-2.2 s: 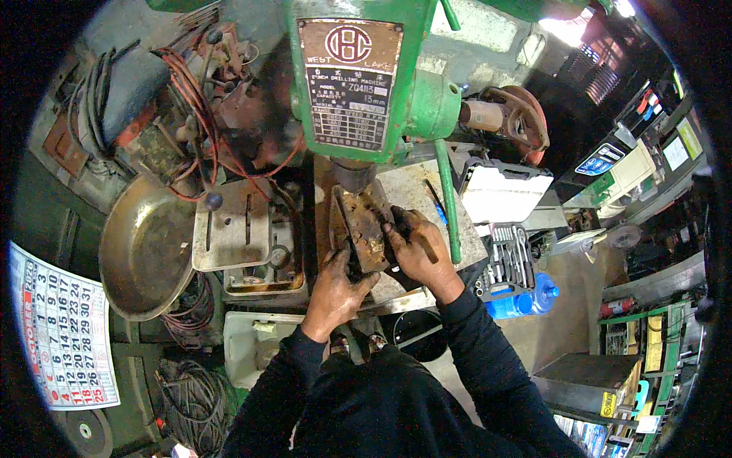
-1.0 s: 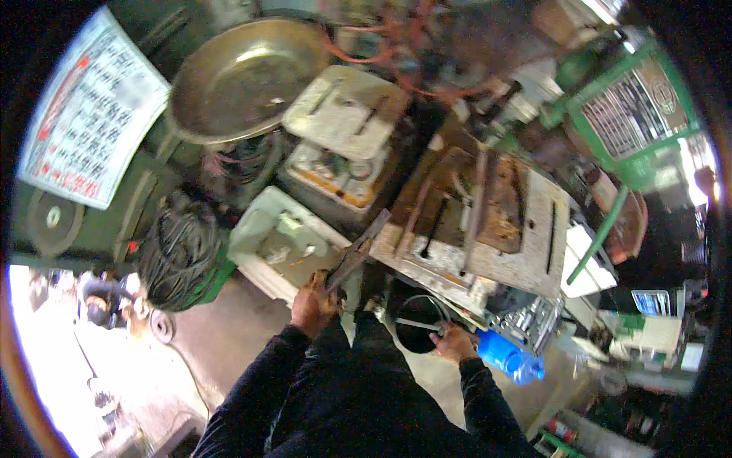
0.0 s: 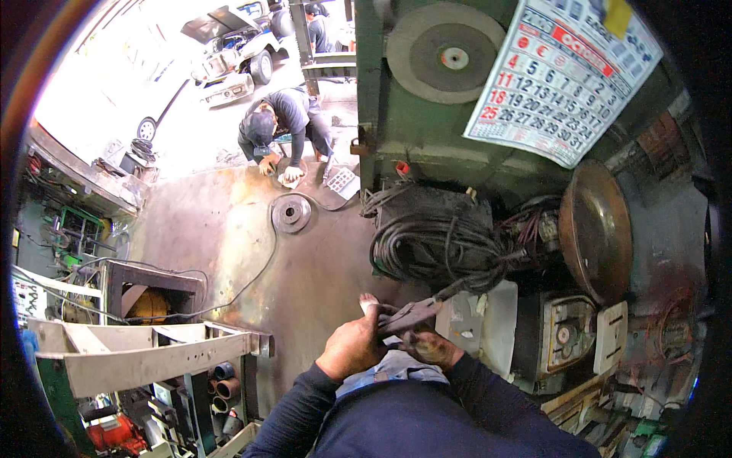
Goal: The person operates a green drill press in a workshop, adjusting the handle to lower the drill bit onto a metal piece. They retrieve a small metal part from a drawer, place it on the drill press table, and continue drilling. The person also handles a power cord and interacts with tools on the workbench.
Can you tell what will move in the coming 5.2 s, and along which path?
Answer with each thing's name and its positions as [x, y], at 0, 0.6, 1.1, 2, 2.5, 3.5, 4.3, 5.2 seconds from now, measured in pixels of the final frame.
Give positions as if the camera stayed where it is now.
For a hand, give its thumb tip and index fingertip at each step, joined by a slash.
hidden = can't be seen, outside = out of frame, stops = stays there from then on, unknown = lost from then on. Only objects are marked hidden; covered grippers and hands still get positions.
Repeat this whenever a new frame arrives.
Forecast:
locking pliers gripping a small metal piece: [412, 315] [447, 204] [429, 335] [389, 349] [354, 401] [417, 436] hidden hidden
red power cord with black plug: [666, 341] [666, 341] [666, 341] [666, 341] [666, 341] [666, 341] [673, 330] [638, 327]
left hand: [385, 341]/[380, 310] [328, 146]/[327, 139] [344, 109]/[345, 109] [343, 48]/[353, 46] [497, 220]/[522, 189] [657, 351]/[662, 337] [647, 360]/[648, 353] unknown
right hand: [397, 338]/[390, 324] [435, 224]/[433, 236] [416, 351]/[421, 361] [367, 351]/[365, 367] [336, 401]/[330, 406] [403, 432]/[394, 436] [446, 449]/[444, 448] [474, 435]/[469, 435]

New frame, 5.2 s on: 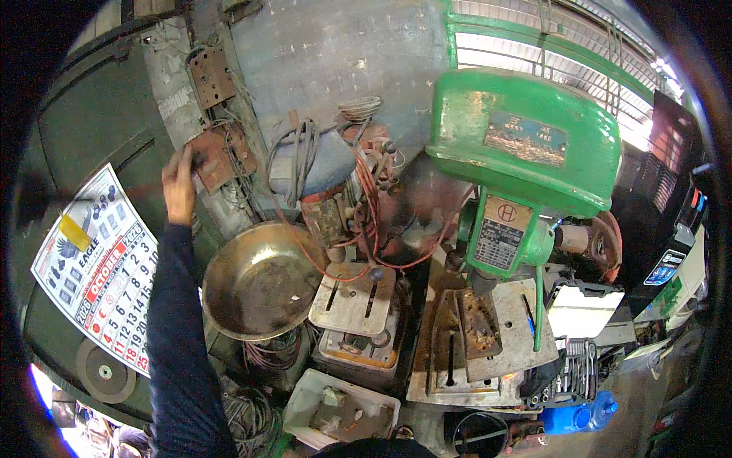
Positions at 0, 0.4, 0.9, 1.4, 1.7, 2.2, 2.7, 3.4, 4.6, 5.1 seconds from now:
locking pliers gripping a small metal piece: hidden [420, 410] [424, 225] [416, 120] [237, 229] [374, 271] [421, 225] [386, 113] [336, 422] [181, 450]
red power cord with black plug: [332, 275] [351, 328] [360, 371] [351, 282] [290, 388] [337, 375] [373, 341] [310, 264] outside outside
left hand: [185, 173]/[186, 150] [205, 368]/[187, 359] [193, 423]/[203, 410] [211, 392]/[229, 381] [194, 338]/[226, 330] [268, 396]/[269, 388] [277, 418]/[284, 409] [246, 409]/[245, 397] [137, 451]/[149, 449] outside
right hand: [445, 449]/[445, 452] [422, 438]/[424, 436] [409, 247]/[415, 239] [389, 147]/[384, 153] [240, 287]/[249, 257] [356, 332]/[368, 307] [410, 243]/[409, 243] [357, 142]/[352, 159] [333, 454]/[345, 446] outside/[186, 454]

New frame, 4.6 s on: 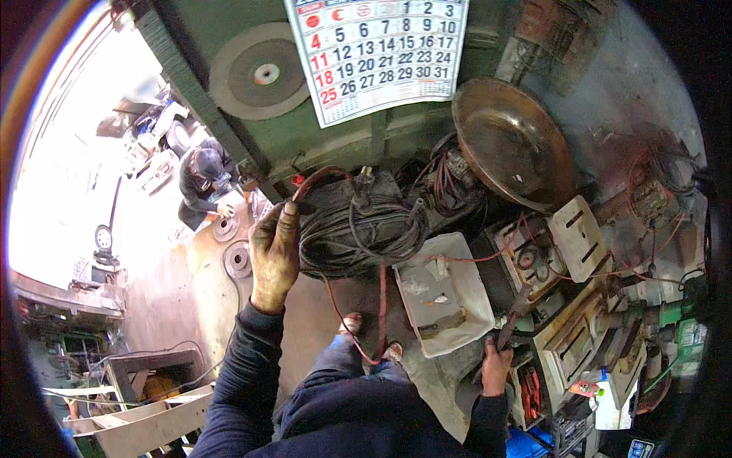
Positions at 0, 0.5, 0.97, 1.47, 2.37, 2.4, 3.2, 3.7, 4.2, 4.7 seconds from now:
locking pliers gripping a small metal piece: [514, 317] [364, 239] [241, 204] [218, 170] [251, 234] [256, 241] hidden hidden hidden hidden
red power cord with black plug: [382, 315] [221, 271] [179, 193] [209, 192] [226, 154] [229, 149] [269, 130] [272, 130] [272, 134] [268, 138]
left hand: [287, 203]/[306, 208] [205, 295]/[203, 289] [159, 202]/[170, 204] [201, 201]/[207, 203] [225, 149]/[229, 151] [227, 144]/[232, 147] [286, 120]/[284, 123] [290, 121]/[288, 127] [291, 121]/[291, 129] [285, 123]/[287, 127]
right hand: [484, 342]/[490, 340] [321, 270]/[347, 242] [222, 243]/[228, 234] [209, 200]/[212, 193] [241, 237]/[256, 236] [244, 244]/[260, 243] [270, 284]/[283, 288] [284, 269]/[297, 272] [286, 281]/[303, 278] [301, 264]/[314, 273]

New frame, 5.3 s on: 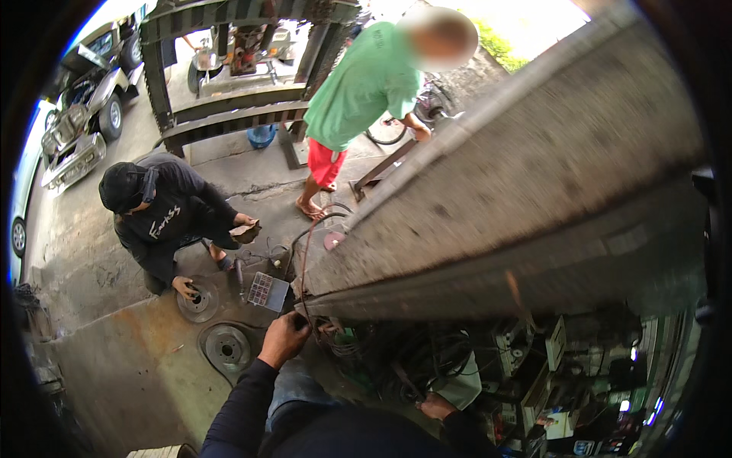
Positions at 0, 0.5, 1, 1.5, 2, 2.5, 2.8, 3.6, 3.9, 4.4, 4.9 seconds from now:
locking pliers gripping a small metal piece: [407, 387] [480, 424] [497, 452] [547, 418] [569, 393] [571, 391] [569, 389] [557, 402] [557, 395] [559, 392] [568, 389]
red power cord with black plug: [305, 269] [602, 348] stops
left hand: [308, 329]/[301, 323] [460, 449]/[468, 437] [504, 448]/[502, 439] [541, 430]/[532, 427] [562, 398]/[565, 394] [566, 396]/[566, 390] [566, 392]/[564, 384] [553, 407]/[549, 401] [552, 401]/[548, 394] [556, 398]/[551, 389] [567, 393]/[561, 384]
right hand: [417, 407]/[420, 402] [462, 446]/[478, 434] outside [531, 450]/[531, 445] [570, 406]/[577, 408] [568, 407]/[578, 405] [568, 408]/[578, 406] [613, 377]/[618, 378] [615, 373]/[619, 376] [615, 373]/[619, 375] [575, 416]/[578, 415]

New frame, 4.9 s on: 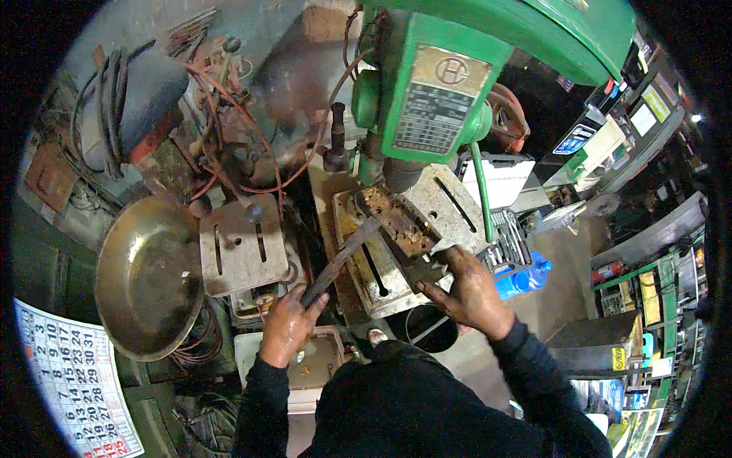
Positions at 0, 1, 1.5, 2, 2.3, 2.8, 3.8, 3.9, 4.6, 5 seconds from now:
locking pliers gripping a small metal piece: [335, 266] [342, 250] [339, 247] [342, 245] [337, 242] [340, 242] [330, 252] [330, 251] stops
green drill press feed handle: [482, 191] [482, 191] [482, 191] [482, 191] [482, 191] [487, 156] [537, 149] [530, 157] [504, 176] [500, 177]
left hand: [325, 297]/[306, 292] [327, 279]/[315, 275] [322, 277]/[311, 270] [323, 289]/[322, 273] [317, 281]/[304, 270] [319, 274]/[305, 263] [309, 285]/[309, 265] [313, 286]/[308, 268] [311, 291]/[320, 274] [316, 284]/[315, 271]
right hand: [422, 289]/[438, 257] [514, 216]/[491, 218] [488, 219]/[488, 219] [379, 271]/[410, 218] [481, 172]/[475, 172] [484, 42]/[475, 38] [597, 175]/[588, 161] [588, 192]/[581, 178] [545, 239]/[539, 215] [527, 247]/[530, 217]

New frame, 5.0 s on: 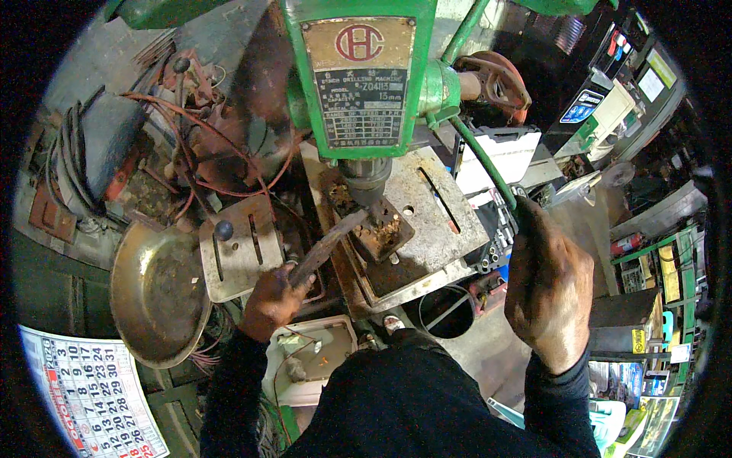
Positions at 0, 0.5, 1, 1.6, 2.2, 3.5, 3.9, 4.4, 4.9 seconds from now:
green drill press feed handle: [483, 160] [469, 153] stops
right hand: [519, 246]/[522, 209] [489, 206]/[502, 206] [490, 204]/[502, 211] [493, 205]/[507, 211] [480, 206]/[502, 210] [488, 205]/[502, 206] [484, 204]/[500, 207] [482, 202]/[499, 210] [480, 202]/[495, 212]

